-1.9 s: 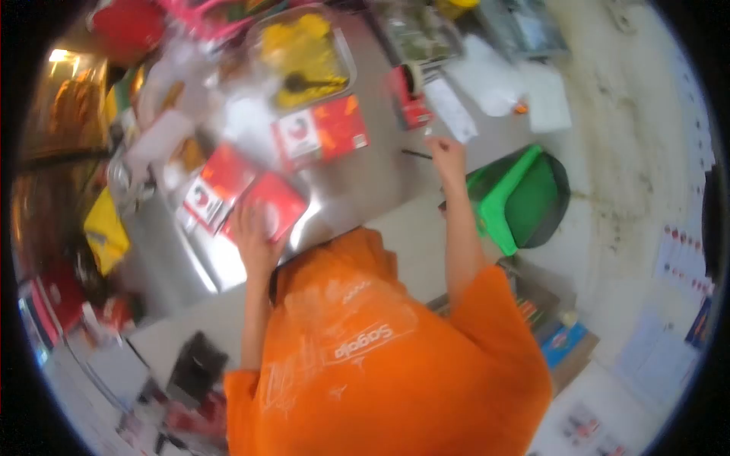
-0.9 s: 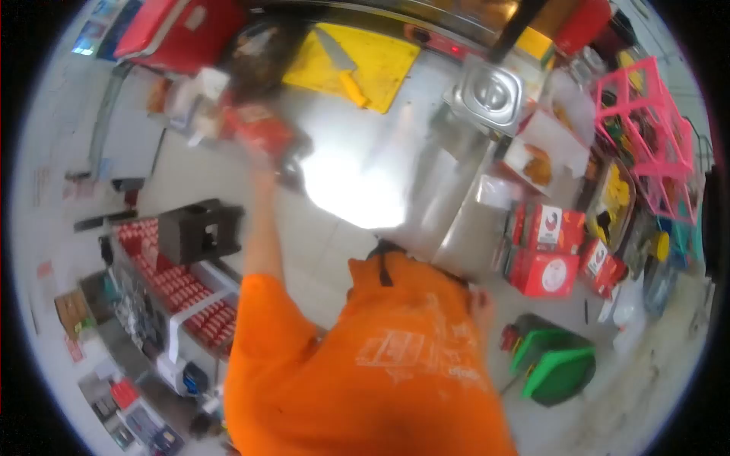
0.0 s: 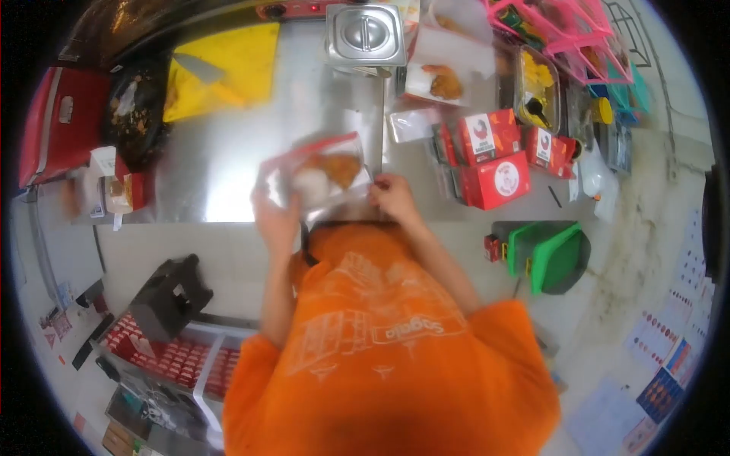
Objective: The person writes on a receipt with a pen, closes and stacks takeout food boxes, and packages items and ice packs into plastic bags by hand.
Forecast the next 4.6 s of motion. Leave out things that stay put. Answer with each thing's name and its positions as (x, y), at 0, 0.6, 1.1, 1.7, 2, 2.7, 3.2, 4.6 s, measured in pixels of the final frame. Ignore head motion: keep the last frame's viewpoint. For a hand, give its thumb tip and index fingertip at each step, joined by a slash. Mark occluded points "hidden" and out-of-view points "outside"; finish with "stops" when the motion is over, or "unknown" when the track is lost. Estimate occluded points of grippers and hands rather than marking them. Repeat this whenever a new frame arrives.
red patterned takeout box: (323, 177) (321, 169) (325, 173) (335, 180) (350, 173) (531, 221) (559, 201) hidden
left hand: (290, 188)/(272, 186) (268, 166)/(263, 160) (291, 199)/(288, 186) (331, 200)/(315, 160) (325, 200)/(325, 166) (499, 247)/(510, 194) (542, 215)/(555, 190) (242, 191)/(224, 191)
right hand: (368, 187)/(374, 181) (368, 168)/(370, 164) (361, 168)/(362, 153) (351, 183)/(342, 153) (359, 197)/(340, 175) (569, 207)/(564, 205) (576, 179)/(570, 180) (492, 241)/(490, 248)

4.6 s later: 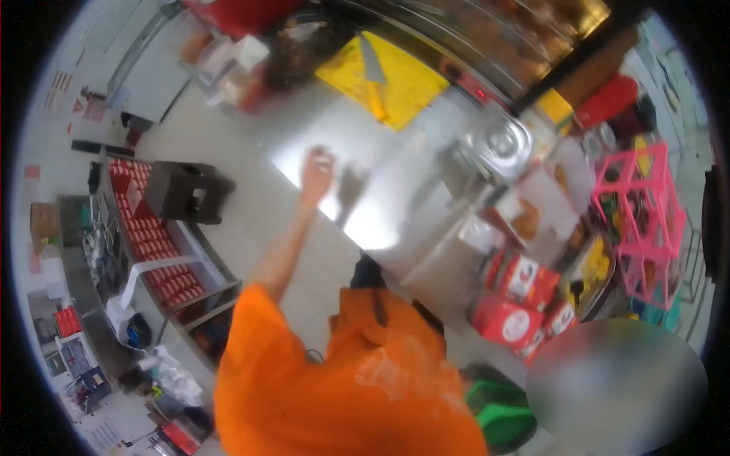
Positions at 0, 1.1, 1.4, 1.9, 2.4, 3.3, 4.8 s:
large red takeout box with round logo: (509, 323) (509, 323) (509, 323) (500, 315) (547, 269) (513, 249) (567, 306)
red patterned takeout box: hidden (530, 343) (530, 343) (530, 343) (530, 343) (530, 343) (505, 354)
stacked red patterned takeout boxes: (558, 318) (558, 318) (558, 318) (558, 318) (558, 318) (574, 336) (559, 367)
small red takeout box with round logo: (242, 75) (298, 122) (374, 163) (384, 170) stops
short white paper receipt: hidden (262, 151) (329, 195) (326, 188) stops
left hand: (334, 167)/(323, 155) (313, 162)/(314, 153) (380, 212)/(377, 194) (495, 314)/(487, 301) (542, 265)/(523, 258) (489, 250)/(482, 236) (538, 322)/(572, 297)
right hand: (467, 363)/(460, 367) (434, 338)/(435, 340) (506, 349)/(513, 351) (523, 323)/(520, 313) (567, 282)/(556, 283) (569, 320)/(567, 314) (504, 376)/(517, 349)

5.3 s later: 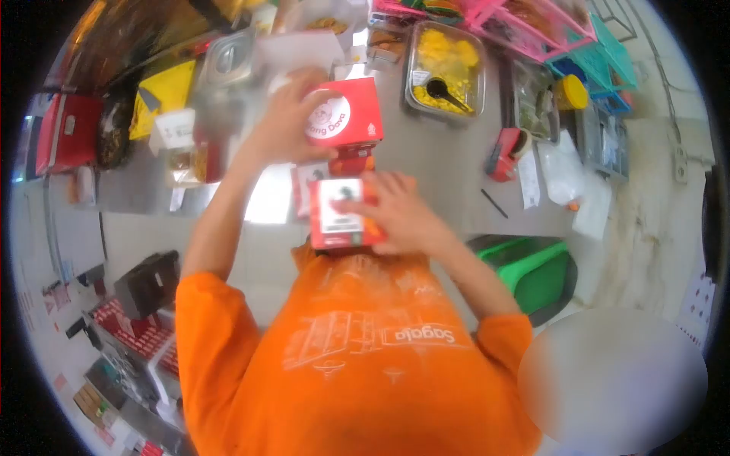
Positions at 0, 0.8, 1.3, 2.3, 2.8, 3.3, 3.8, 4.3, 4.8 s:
red patterned takeout box: (356, 212) (335, 191) (335, 191) (335, 191) (335, 191) (335, 191) (335, 191) hidden hidden
red patterned box of chicken and rice: (299, 57) (299, 57) (299, 57) (299, 57) (299, 57) (303, 73) (311, 34) (314, 199) (323, 208)
left hand: (331, 147)/(337, 93) (331, 151)/(349, 91) (336, 147)/(346, 86) (332, 144)/(338, 92) (303, 114)/(296, 78) (273, 87)/(270, 92) (267, 61)/(266, 64) (264, 227)/(260, 228) (265, 214)/(263, 200)
right hand: (380, 244)/(344, 204) (517, 163)/(514, 169) (498, 175)/(494, 176) (334, 156)/(339, 153) (363, 136)/(365, 158) (354, 82)/(356, 89) (354, 27)/(355, 16) (388, 209)/(391, 199) (394, 219)/(402, 200)

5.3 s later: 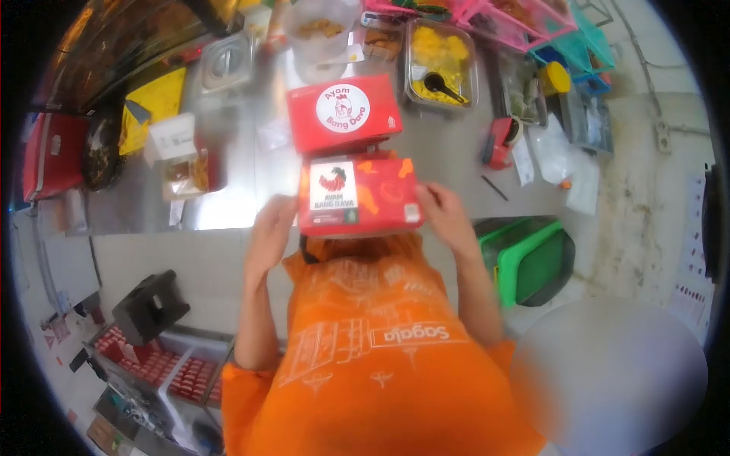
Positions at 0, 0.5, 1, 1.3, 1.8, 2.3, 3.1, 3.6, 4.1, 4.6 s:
red patterned box of chicken and rice: (360, 196) (362, 194) (365, 176) (374, 166) (377, 169) (366, 170) (361, 176) stops
black pen: (495, 188) (495, 188) (495, 188) (495, 188) (495, 188) (495, 188) (484, 188) (319, 270) (253, 207) (242, 185)
short white paper receipt: (176, 213) (176, 213) (176, 213) (176, 213) (176, 213) (176, 213) (176, 213) (182, 217) (233, 180) (235, 176)
left hand: (302, 218)/(296, 203) (318, 227)/(327, 176) (355, 211)/(341, 156) (362, 206)/(374, 152) (380, 203)/(380, 154) (368, 205)/(370, 161) (230, 216)/(214, 206) (178, 217)/(177, 219) (226, 196)/(227, 181) (238, 196)/(224, 175)
right hand: (410, 199)/(413, 181) (379, 232)/(355, 188) (381, 117)/(382, 92) (493, 128)/(492, 124) (493, 171)/(492, 179) (376, 203)/(371, 213) (481, 200)/(488, 196) (321, 267)/(320, 267) (249, 205)/(253, 201) (235, 189)/(236, 183)

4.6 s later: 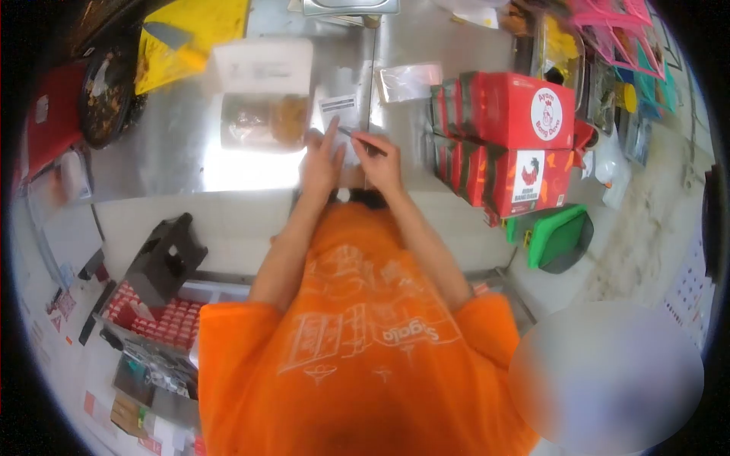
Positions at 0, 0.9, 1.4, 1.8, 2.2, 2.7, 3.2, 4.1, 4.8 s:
small red takeout box with round logo: (265, 111) (267, 106) (265, 129) (256, 149) (256, 149) (260, 150) (473, 268) (551, 179) (549, 173)
black pen: (363, 140) (336, 127) stops
left hand: (346, 150)/(329, 121) (221, 92)/(204, 84) (225, 149)/(217, 129) (223, 160)/(211, 137) (235, 176)/(238, 126) (249, 177)/(247, 118) (470, 297)/(495, 252) (550, 198)/(566, 184) (552, 196)/(568, 185)
right hand: (355, 145)/(355, 137) (295, 89)/(309, 87) (286, 125)/(292, 112) (280, 148)/(297, 129) (265, 172)/(248, 142) (260, 195)/(251, 169) (512, 276)/(503, 249) (583, 169)/(576, 165) (548, 192)/(541, 193)

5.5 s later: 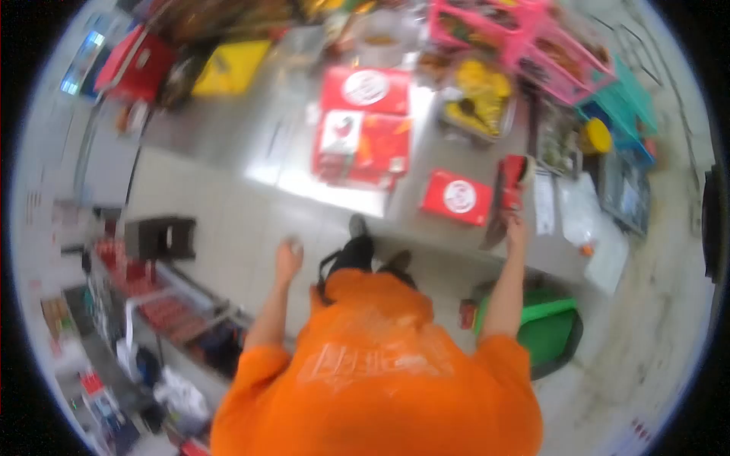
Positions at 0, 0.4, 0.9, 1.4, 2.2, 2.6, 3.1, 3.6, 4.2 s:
red patterned box of chicken and rice: (364, 141) (364, 141) (364, 141) (364, 141) (364, 141) (364, 141) (364, 141) (364, 141) (365, 159)
short white paper receipt: (274, 146) (268, 139) (254, 166) (446, 220) (453, 213) stops
long white paper receipt: (545, 203) (545, 203) (545, 203) (545, 203) (541, 224) (480, 207) (462, 228) (334, 189) (364, 189)
left hand: (302, 244)/(295, 235) (275, 144)/(263, 149) (250, 173)/(254, 158) (432, 244)/(439, 240) (516, 231)/(506, 220) (496, 203)/(491, 190) (476, 226)/(474, 215) (308, 193)/(306, 194) (368, 64)/(378, 75)
right hand: (506, 214)/(506, 212) (484, 243)/(486, 247) (309, 224)/(309, 218) (454, 194)/(460, 191) (542, 227)/(541, 227) (516, 196)/(512, 198) (512, 208)/(508, 203) (381, 142)/(410, 138) (389, 175)/(374, 162)

